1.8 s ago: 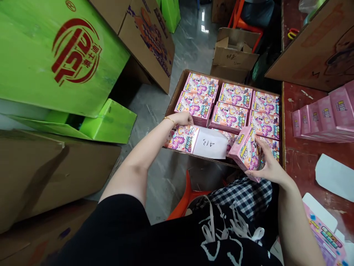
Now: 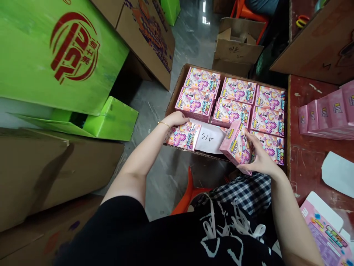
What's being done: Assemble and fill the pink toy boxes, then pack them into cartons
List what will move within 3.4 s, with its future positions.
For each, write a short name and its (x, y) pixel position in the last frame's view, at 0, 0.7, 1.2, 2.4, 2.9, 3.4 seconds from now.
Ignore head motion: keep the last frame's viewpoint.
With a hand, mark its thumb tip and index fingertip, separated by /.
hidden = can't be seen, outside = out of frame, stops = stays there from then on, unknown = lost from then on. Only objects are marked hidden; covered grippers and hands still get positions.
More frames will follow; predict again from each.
pink toy box: (238, 146) (239, 145) (223, 142) (228, 139) (233, 138) (233, 138)
white paper note with handwriting: (210, 138) (210, 138) (202, 129) (204, 135) (201, 129) (201, 129)
left hand: (189, 122)/(184, 125) (180, 122)/(184, 121) (208, 147)/(211, 144) (206, 129)/(209, 131) unknown
right hand: (238, 167)/(245, 133) (239, 167)/(248, 132) (228, 164)/(231, 128) (229, 155)/(230, 146) (231, 204)/(227, 197) (261, 235)/(258, 224)

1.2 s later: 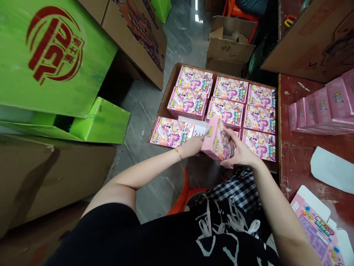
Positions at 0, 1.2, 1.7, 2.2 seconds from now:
pink toy box: (218, 140) (223, 138) (227, 136) (227, 136)
left hand: (204, 146)/(207, 143) (200, 129)/(204, 130) unknown
right hand: (222, 162)/(225, 127) (224, 154)/(225, 144) (226, 202)/(223, 196) (256, 231)/(253, 220)

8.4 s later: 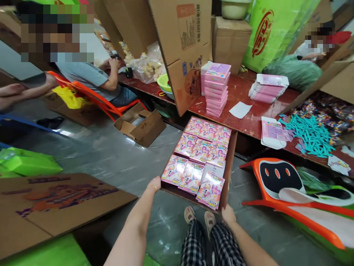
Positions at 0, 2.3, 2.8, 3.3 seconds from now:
cardboard carton of pink boxes: (200, 159) outside outside outside
right hand: (224, 206)/(222, 208) outside outside outside

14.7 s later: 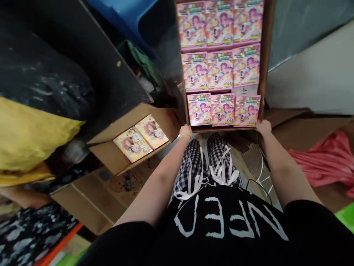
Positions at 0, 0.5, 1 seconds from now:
cardboard carton of pink boxes: (221, 68) (221, 71) (231, 70)
right hand: (258, 121)/(259, 124) (250, 127)/(250, 131) (273, 176)/(275, 177)

